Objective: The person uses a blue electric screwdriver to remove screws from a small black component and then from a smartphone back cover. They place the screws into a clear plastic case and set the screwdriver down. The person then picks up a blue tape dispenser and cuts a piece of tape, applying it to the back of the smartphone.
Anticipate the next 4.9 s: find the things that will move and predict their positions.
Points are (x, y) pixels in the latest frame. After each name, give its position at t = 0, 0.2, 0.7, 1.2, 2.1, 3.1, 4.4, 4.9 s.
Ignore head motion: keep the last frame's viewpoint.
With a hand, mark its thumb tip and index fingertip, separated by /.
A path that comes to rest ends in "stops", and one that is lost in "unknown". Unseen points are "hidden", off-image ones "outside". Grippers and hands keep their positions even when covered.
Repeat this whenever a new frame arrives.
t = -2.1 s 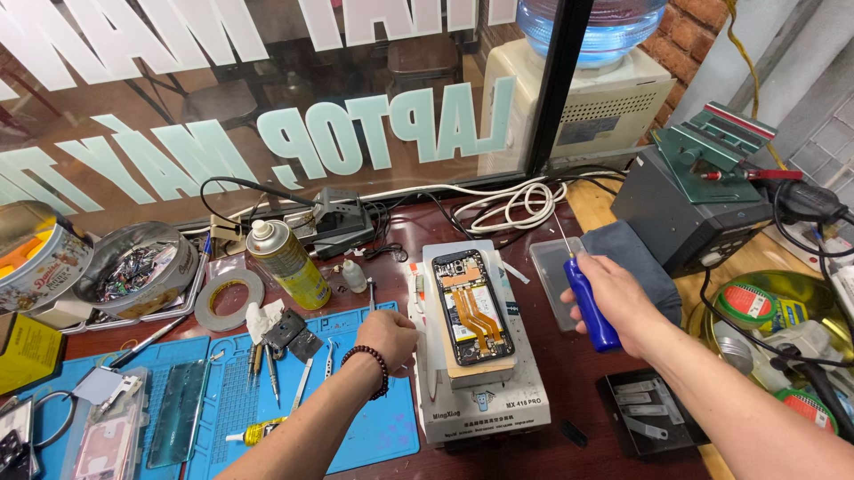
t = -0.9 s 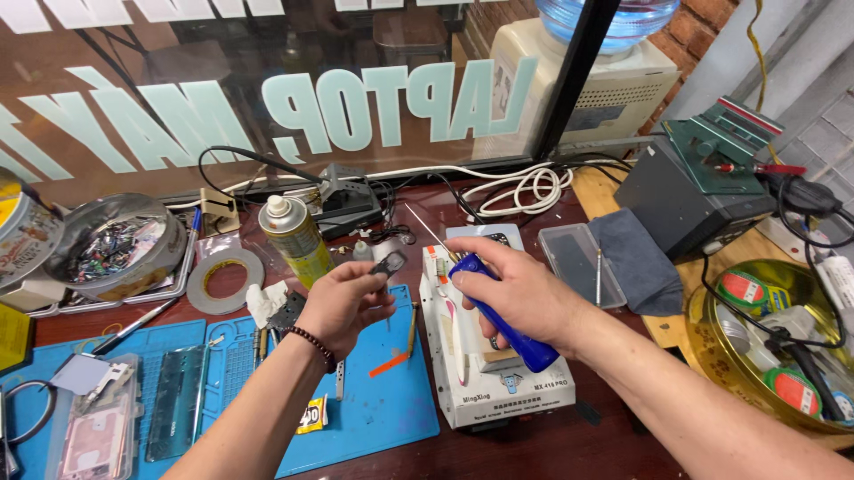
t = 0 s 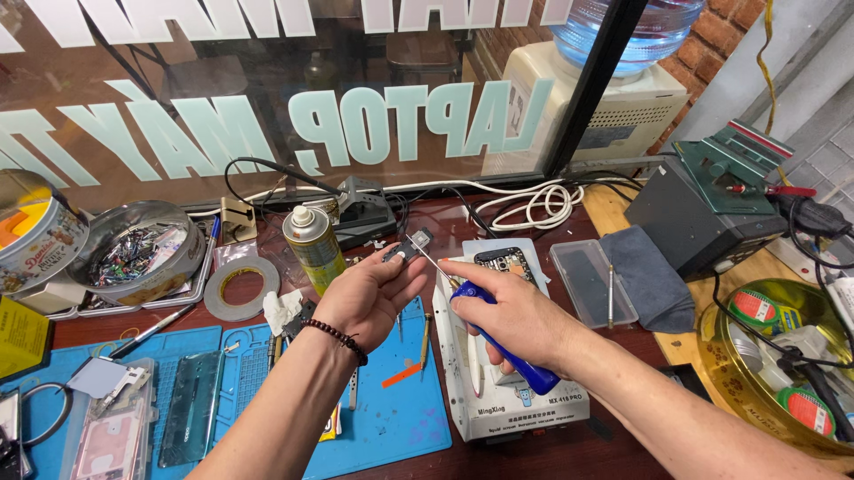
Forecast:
blue electric screwdriver: (496, 328) (498, 327) (491, 336) (483, 340) (492, 341) (495, 336) (477, 357) (494, 347)
small black phone component: (408, 247) (409, 249) (413, 249) (408, 253) (407, 256) (412, 258) (424, 263) (422, 258)
right hand: (455, 305)/(441, 265) (453, 305)/(439, 262) (448, 315)/(430, 280) (440, 324)/(422, 286) (452, 319)/(433, 281) (453, 320)/(434, 283) (438, 338)/(423, 289) (456, 325)/(441, 282)

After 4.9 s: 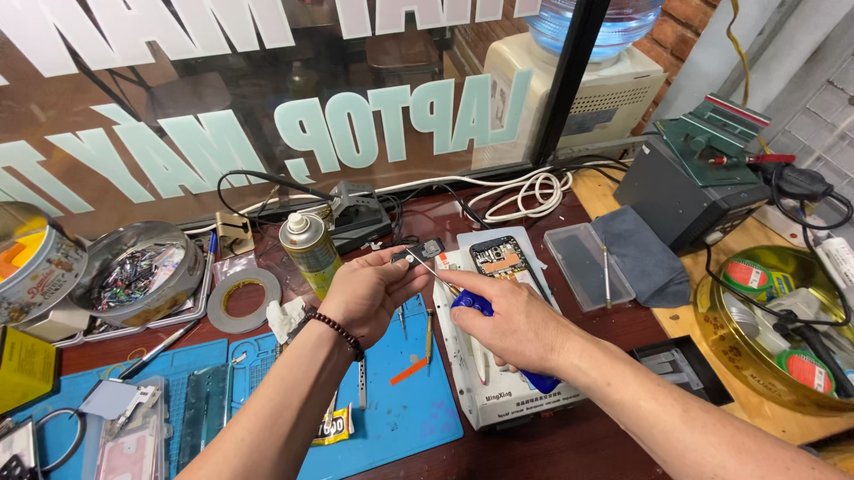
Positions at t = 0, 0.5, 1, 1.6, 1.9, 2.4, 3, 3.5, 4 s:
blue electric screwdriver: (494, 332) (492, 337) (453, 342) (448, 351) (455, 352) (458, 355) (461, 351) (463, 351) (469, 350)
small black phone component: (418, 253) (411, 258) (394, 250) (393, 261) (395, 263) (399, 262) (399, 262) (402, 267) (405, 270)
left hand: (402, 259)/(411, 250) (394, 269)/(405, 257) (378, 261)/(391, 251) (375, 270)/(388, 259) (377, 269)/(390, 258) (382, 270)/(395, 262) (381, 271)/(394, 259) (384, 274)/(400, 263) (385, 277)/(396, 273)
right hand: (456, 314)/(437, 274) (458, 325)/(428, 284) (414, 323)/(400, 280) (409, 337)/(392, 293) (416, 340)/(398, 294) (416, 338)/(404, 294) (424, 338)/(405, 292) (423, 340)/(403, 297) (430, 337)/(409, 290)

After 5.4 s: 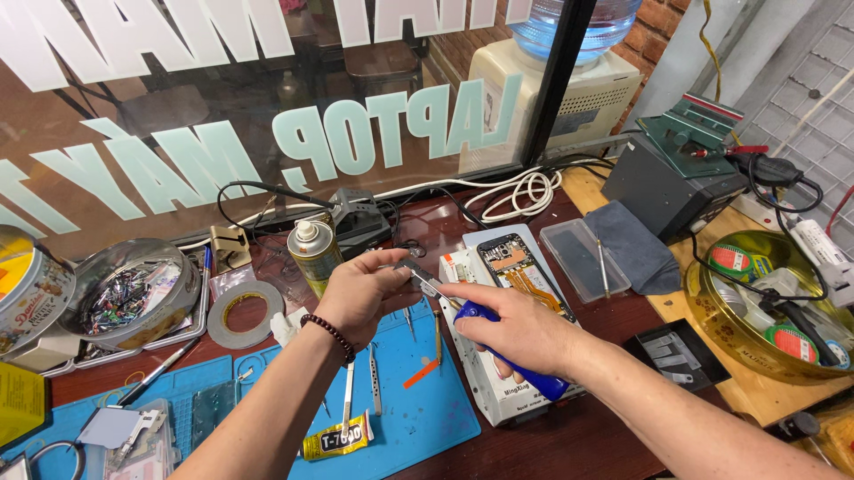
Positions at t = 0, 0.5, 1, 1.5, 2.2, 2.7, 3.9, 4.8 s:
small black phone component: (420, 277) (420, 288) (421, 291) (419, 293) (419, 287) (420, 287) (402, 259) (406, 264)
left hand: (405, 270)/(408, 258) (407, 278)/(396, 256) (410, 281)/(397, 257) (409, 282)/(391, 251) (410, 270)/(406, 262) (408, 271)/(405, 268) (386, 262)/(382, 250) (398, 269)/(405, 257)
right hand: (463, 329)/(437, 290) (464, 331)/(437, 291) (461, 338)/(438, 297) (458, 337)/(432, 300) (458, 322)/(437, 282) (449, 329)/(434, 291) (457, 301)/(447, 263) (455, 318)/(432, 279)

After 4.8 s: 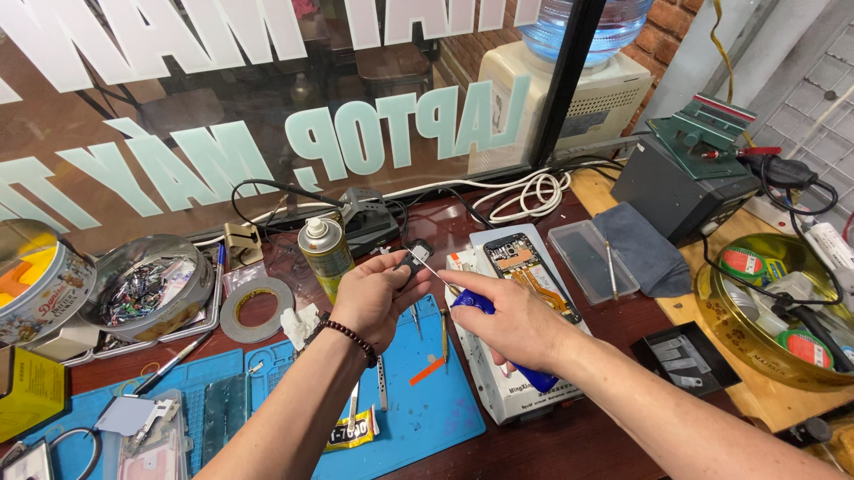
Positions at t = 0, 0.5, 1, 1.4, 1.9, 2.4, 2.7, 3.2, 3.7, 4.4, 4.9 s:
blue electric screwdriver: (494, 332) (496, 332) (497, 338) (498, 341) (499, 347) (502, 348) (503, 347) (499, 348) (503, 349) (505, 347) (505, 338)
right hand: (459, 314)/(438, 275) (458, 314)/(436, 276) (457, 322)/(440, 283) (457, 326)/(438, 285) (464, 334)/(437, 293) (468, 338)/(438, 296) (467, 337)/(439, 296) (464, 332)/(438, 294) (467, 336)/(441, 294) (470, 335)/(442, 291) (470, 323)/(448, 284)

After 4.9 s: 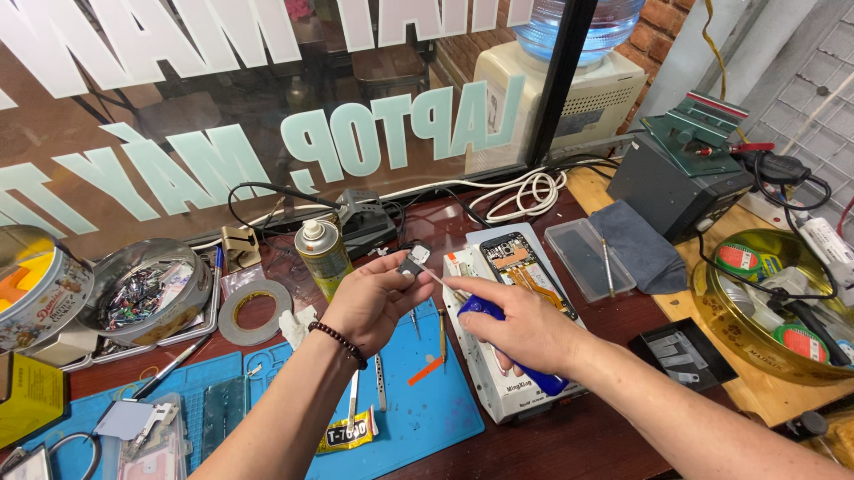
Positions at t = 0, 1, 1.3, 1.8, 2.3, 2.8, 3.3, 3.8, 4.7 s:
small black phone component: (414, 261) (414, 286) (414, 288) (427, 287) (423, 287) (419, 288) (412, 288) (417, 286) (418, 281)
right hand: (467, 322)/(444, 283) (447, 321)/(437, 282) (448, 322)/(436, 285) (468, 322)/(449, 285) (471, 322)/(445, 286) (464, 321)/(439, 287) (449, 316)/(432, 282) (454, 317)/(433, 284) (456, 305)/(435, 274)

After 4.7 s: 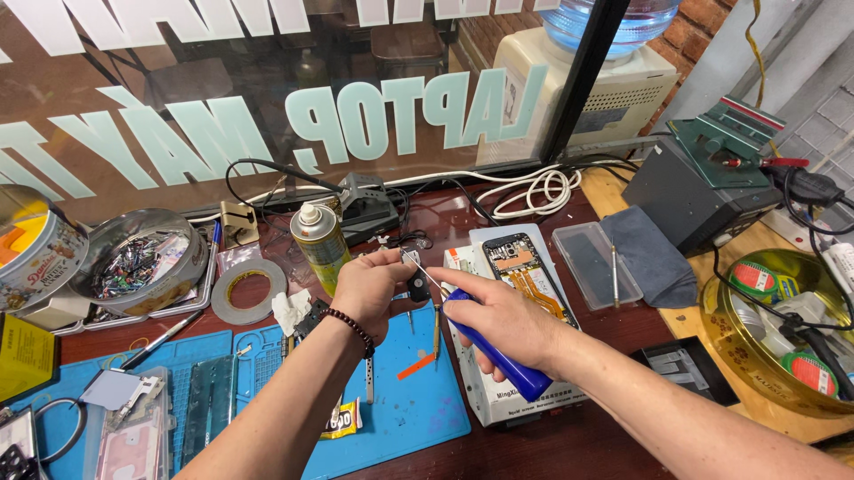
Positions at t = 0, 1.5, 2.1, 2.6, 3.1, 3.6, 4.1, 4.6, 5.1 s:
small black phone component: (415, 276) (412, 275) (411, 272) (412, 264) (414, 268) (414, 275) (417, 280) (389, 311) (404, 350)
left hand: (413, 266)/(416, 261) (409, 263)/(414, 259) (410, 262)/(413, 259) (411, 254)/(410, 245) (411, 256)/(411, 248) (410, 260)/(411, 252) (413, 264)/(413, 258) (392, 295)/(388, 289) (407, 289)/(406, 304)
right hand: (449, 309)/(432, 273) (454, 310)/(429, 268) (453, 310)/(428, 272) (457, 302)/(434, 255) (451, 303)/(435, 262) (457, 310)/(438, 268) (452, 314)/(432, 273) (462, 305)/(445, 274) (471, 307)/(458, 286)

